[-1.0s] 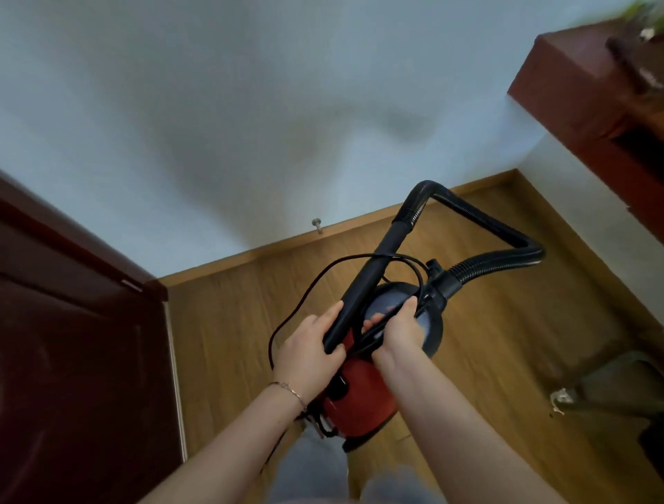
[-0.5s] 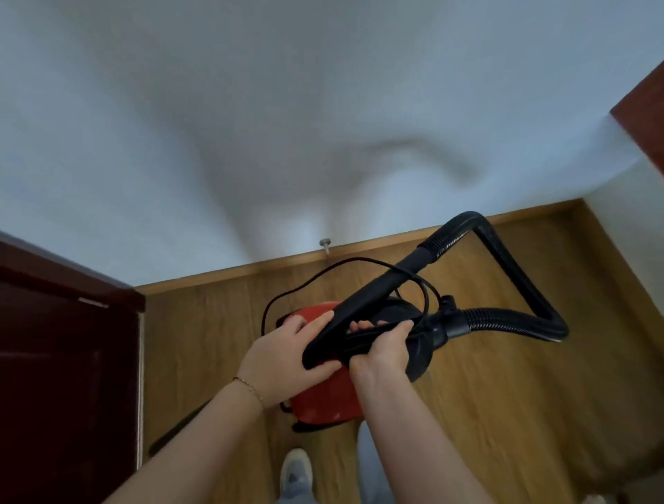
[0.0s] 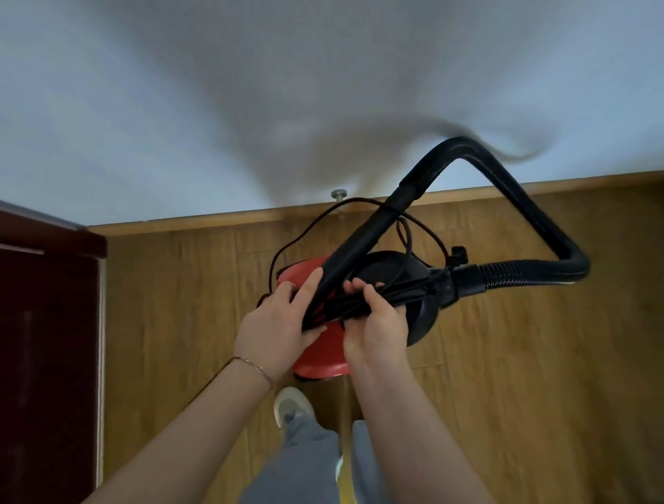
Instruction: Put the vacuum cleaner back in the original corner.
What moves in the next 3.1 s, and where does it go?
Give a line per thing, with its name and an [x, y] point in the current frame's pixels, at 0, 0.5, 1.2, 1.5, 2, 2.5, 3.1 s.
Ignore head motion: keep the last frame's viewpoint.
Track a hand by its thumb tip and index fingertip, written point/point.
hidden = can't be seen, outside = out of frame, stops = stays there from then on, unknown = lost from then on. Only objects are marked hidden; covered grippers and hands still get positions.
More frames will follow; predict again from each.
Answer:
red and black vacuum cleaner with hose: [351, 312] [347, 292] [339, 268] [337, 257] stops
left hand: [326, 316]/[317, 257] [311, 283]/[323, 245] [324, 246]/[329, 214] [321, 242]/[323, 202] [316, 206]/[325, 190] [317, 204]/[319, 196] [332, 245]/[330, 227]
right hand: [359, 288]/[369, 278] [348, 275]/[356, 265] [344, 243]/[351, 237] [341, 233]/[347, 227] [340, 232]/[347, 226] [336, 237]/[342, 231] [342, 240]/[337, 247]

